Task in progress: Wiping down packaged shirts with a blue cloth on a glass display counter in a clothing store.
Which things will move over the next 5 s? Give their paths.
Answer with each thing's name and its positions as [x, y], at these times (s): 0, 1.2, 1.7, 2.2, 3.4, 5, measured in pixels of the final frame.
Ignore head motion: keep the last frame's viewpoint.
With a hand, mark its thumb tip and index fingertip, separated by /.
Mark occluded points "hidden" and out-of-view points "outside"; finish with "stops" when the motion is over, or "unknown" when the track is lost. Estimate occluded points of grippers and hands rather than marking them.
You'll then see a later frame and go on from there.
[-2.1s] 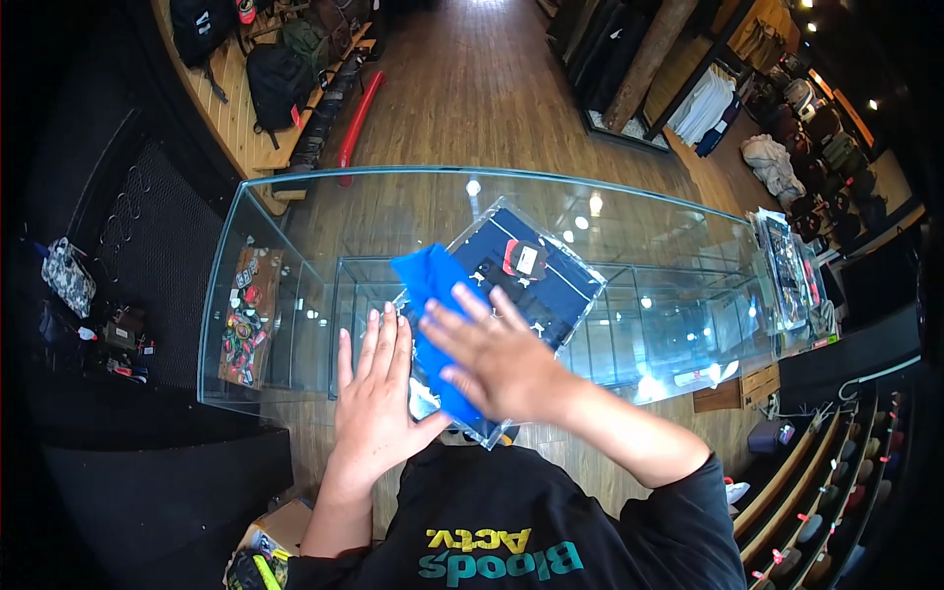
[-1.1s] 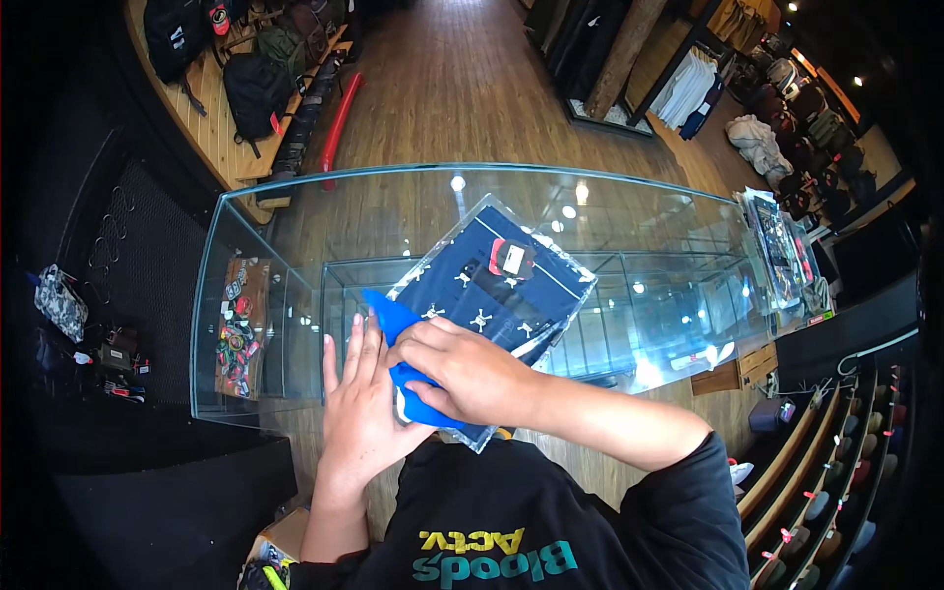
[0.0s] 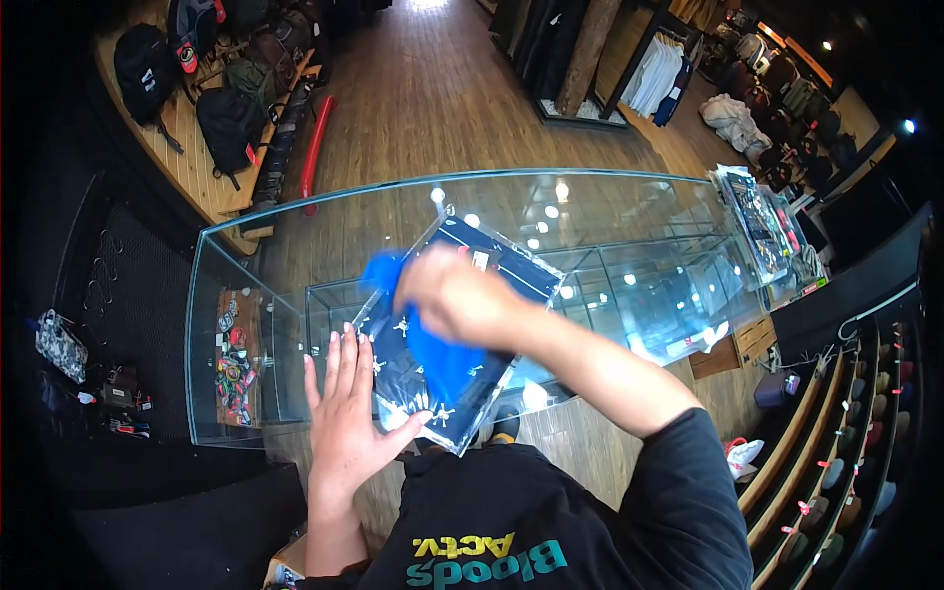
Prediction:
blue cloth: [431, 336] [559, 226] [609, 206] [450, 332] [483, 214] [547, 181]
packaged navy shirt with white skull print: [454, 327] [453, 322] [462, 276] [496, 303] stops
left hand: [419, 419]/[359, 342] [446, 446]/[461, 402] [336, 303]/[317, 269] [449, 406]/[438, 373] [463, 401]/[461, 352] [483, 404]/[453, 341]
right hand: [427, 311]/[408, 302] [565, 232]/[560, 209] [607, 212]/[618, 190] [458, 408]/[437, 358] [513, 261]/[492, 224] [539, 210]/[532, 184]

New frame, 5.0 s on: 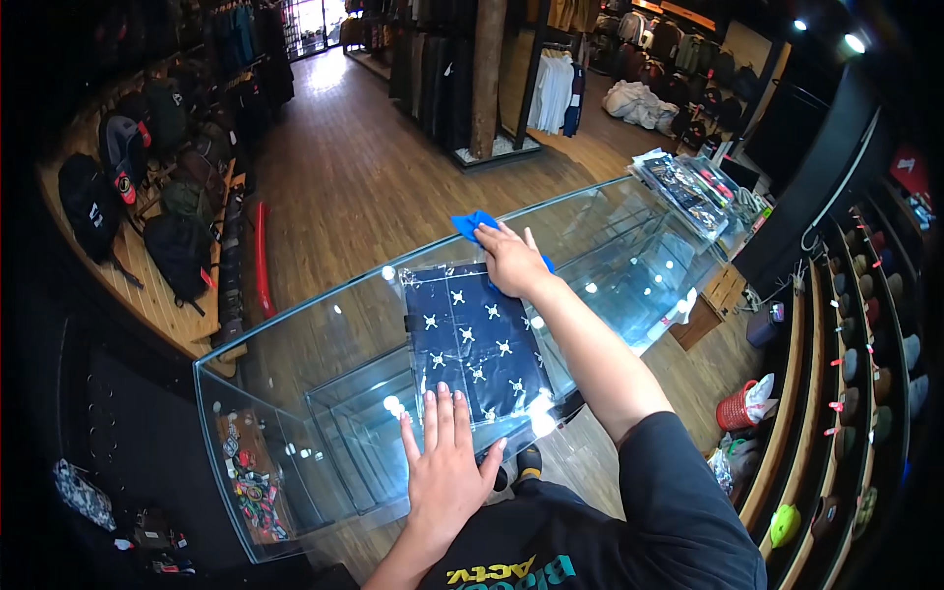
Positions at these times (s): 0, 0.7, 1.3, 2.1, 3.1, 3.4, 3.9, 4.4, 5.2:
blue cloth: [484, 233] [522, 263] stops
packaged navy shirt with white skull print: [475, 351] [531, 368] [676, 265] [674, 185] [681, 192] stops
left hand: [500, 442]/[454, 398] [457, 407]/[459, 387] [676, 278]/[661, 252] [670, 182]/[645, 167] [690, 248]/[679, 223] [672, 389]/[652, 387] outside outside outside
right hand: [485, 260]/[472, 239] [614, 420]/[531, 383] [709, 271]/[702, 266] [698, 169]/[696, 162] [684, 226]/[680, 205] [659, 246]/[654, 212] [634, 566]/[601, 582] outside outside

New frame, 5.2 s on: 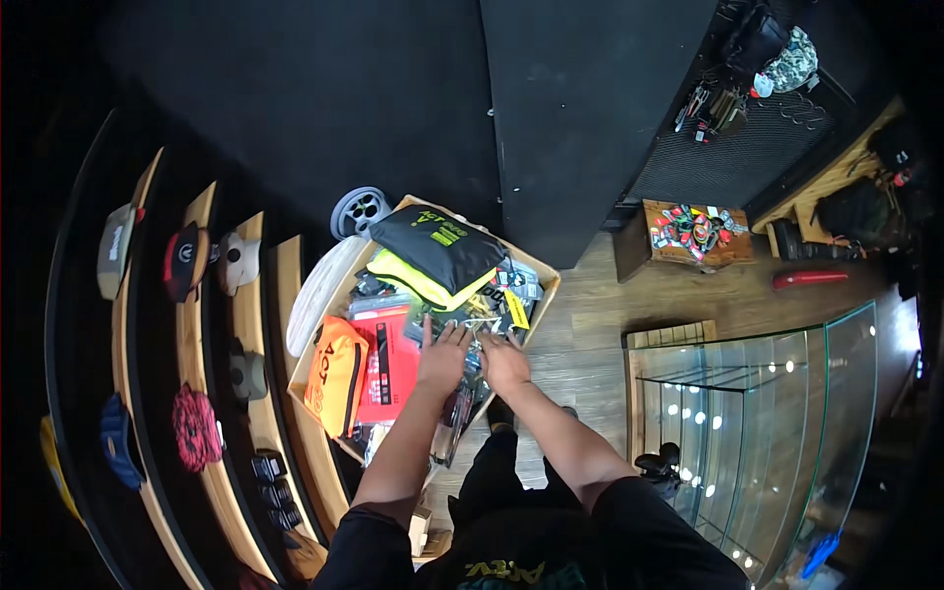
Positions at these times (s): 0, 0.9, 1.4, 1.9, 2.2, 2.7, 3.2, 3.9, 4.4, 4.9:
blue cloth: [820, 553] [820, 553] [820, 553] [827, 551] [826, 534] [831, 504] [826, 517] [829, 509] [826, 499] [831, 501]
packaged black shirt with yellow and white graphics: [472, 316] [558, 367] hidden [809, 517] stops
left hand: [458, 353]/[468, 331] [539, 354]/[553, 344] unknown
right hand: [480, 352]/[477, 332] [559, 378]/[564, 358] unknown

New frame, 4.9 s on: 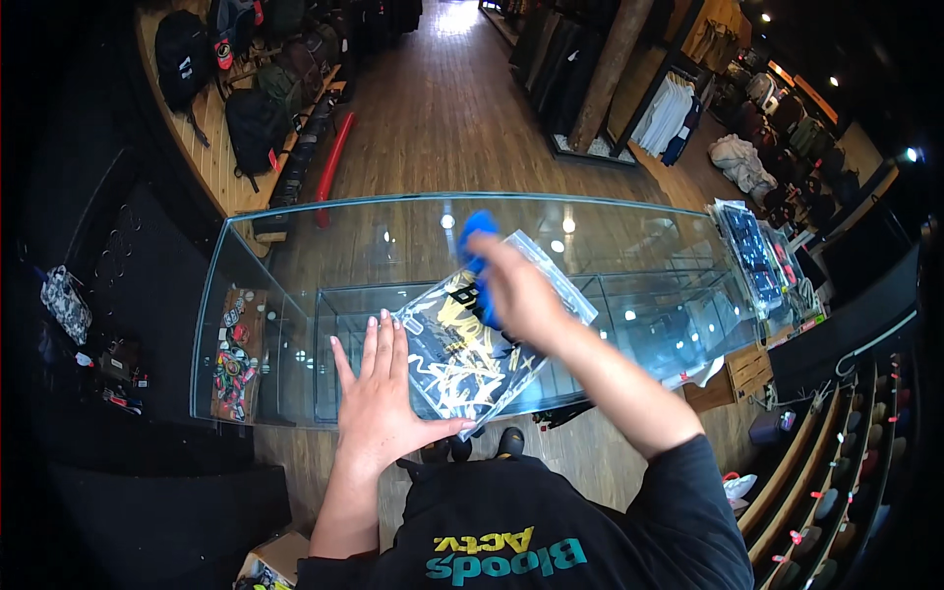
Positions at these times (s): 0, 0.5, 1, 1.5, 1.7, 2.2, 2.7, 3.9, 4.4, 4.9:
blue cloth: [481, 258] [495, 392] [450, 355] [456, 360] [531, 330] [447, 345] [446, 312] [573, 295] [574, 286] [538, 267]
left hand: [467, 424]/[389, 326] [465, 428]/[391, 323] [437, 412]/[391, 300] [430, 407]/[392, 296] [440, 415]/[390, 298] [449, 415]/[406, 307] [451, 394]/[417, 291] [451, 403]/[401, 297] [455, 397]/[404, 294] [457, 398]/[405, 296]
right hand: [488, 280]/[472, 247] [533, 383]/[493, 384] [501, 375]/[471, 380] [479, 383]/[453, 391] [559, 323]/[548, 341] [472, 379]/[465, 361] [483, 344]/[438, 326] [587, 301]/[565, 273] [584, 291]/[566, 264] [551, 268]/[530, 242]

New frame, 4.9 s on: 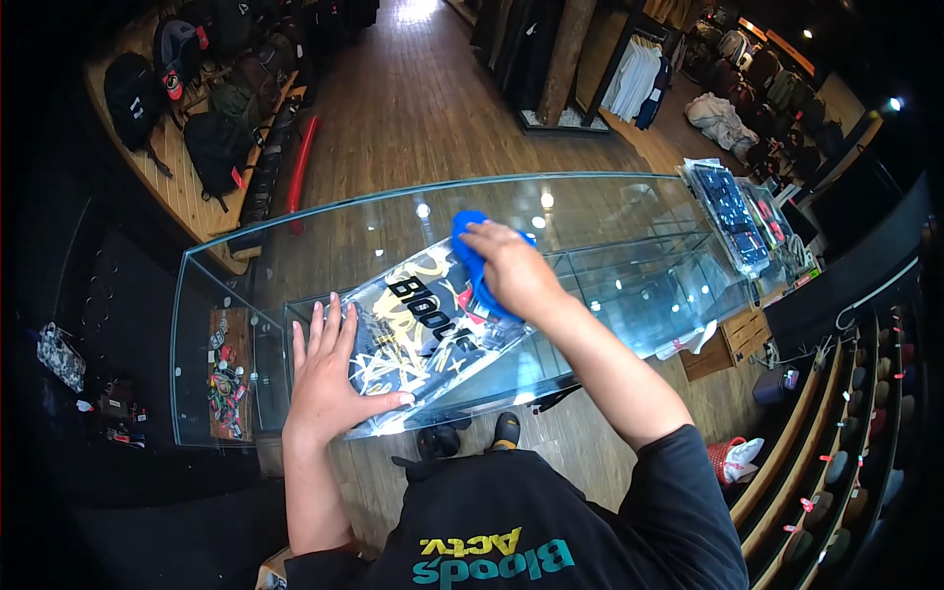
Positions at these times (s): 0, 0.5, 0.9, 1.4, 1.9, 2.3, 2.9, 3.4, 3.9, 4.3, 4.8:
blue cloth: [479, 258] [514, 284] [499, 313] [547, 273] [546, 267] [552, 245] [442, 239] [452, 223] [461, 230] [468, 271] [445, 340]
packaged black shirt with yellow and white graphics: [431, 323] [431, 323] [431, 323] [421, 336] [412, 271] [435, 295] stops
left hand: [408, 404]/[344, 309] [407, 407]/[344, 310] [402, 408]/[339, 313] [377, 445]/[392, 413] [306, 269]/[320, 255] [394, 366]/[373, 316] [441, 425]/[418, 373] [420, 401]/[401, 354] [419, 400]/[395, 347] [410, 393]/[368, 342] [422, 402]/[376, 347]
right hand: [492, 258]/[466, 233] [529, 292]/[504, 265] [513, 319]/[485, 304] [549, 278]/[537, 254] [542, 272]/[532, 249] [557, 243]/[553, 221] [438, 237]/[424, 222] [452, 215]/[443, 203] [467, 221]/[452, 200] [478, 273]/[454, 259] [487, 375]/[431, 375]

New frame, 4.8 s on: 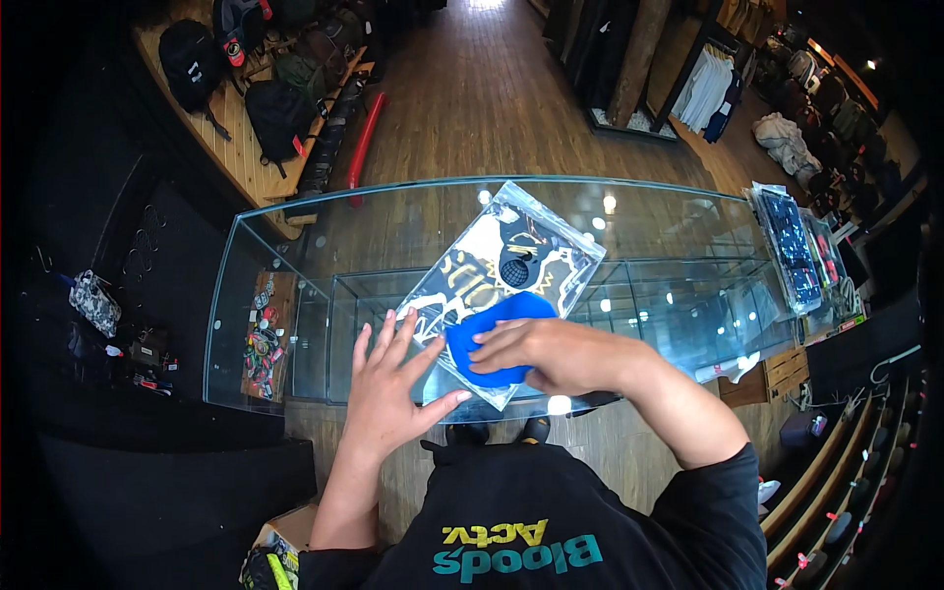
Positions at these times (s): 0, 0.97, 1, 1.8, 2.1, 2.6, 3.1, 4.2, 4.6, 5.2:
blue cloth: [496, 336] [501, 307] [497, 308] [520, 264] [518, 227] [536, 233] [611, 228] [657, 243] stops
packaged black shirt with yellow and white graphics: [499, 289] [499, 289] [499, 289] [499, 289] [499, 289] [499, 289] [499, 289] [596, 322] [692, 348] [755, 323]
left hand: [462, 395]/[424, 334] [480, 388]/[462, 342] [482, 387]/[468, 348] [493, 396]/[470, 352] [492, 396]/[470, 352] [501, 395]/[476, 351] [521, 431]/[516, 352] [534, 318]/[567, 289] [661, 358]/[687, 340] [752, 319]/[739, 272]
right hand: [532, 378]/[476, 370] [503, 343]/[470, 312] [480, 357]/[453, 322] [524, 282]/[503, 252] [527, 235]/[503, 213] [566, 235]/[539, 213] [626, 235]/[620, 206] [667, 382]/[647, 345] [726, 363]/[723, 333] [771, 345]/[776, 310]

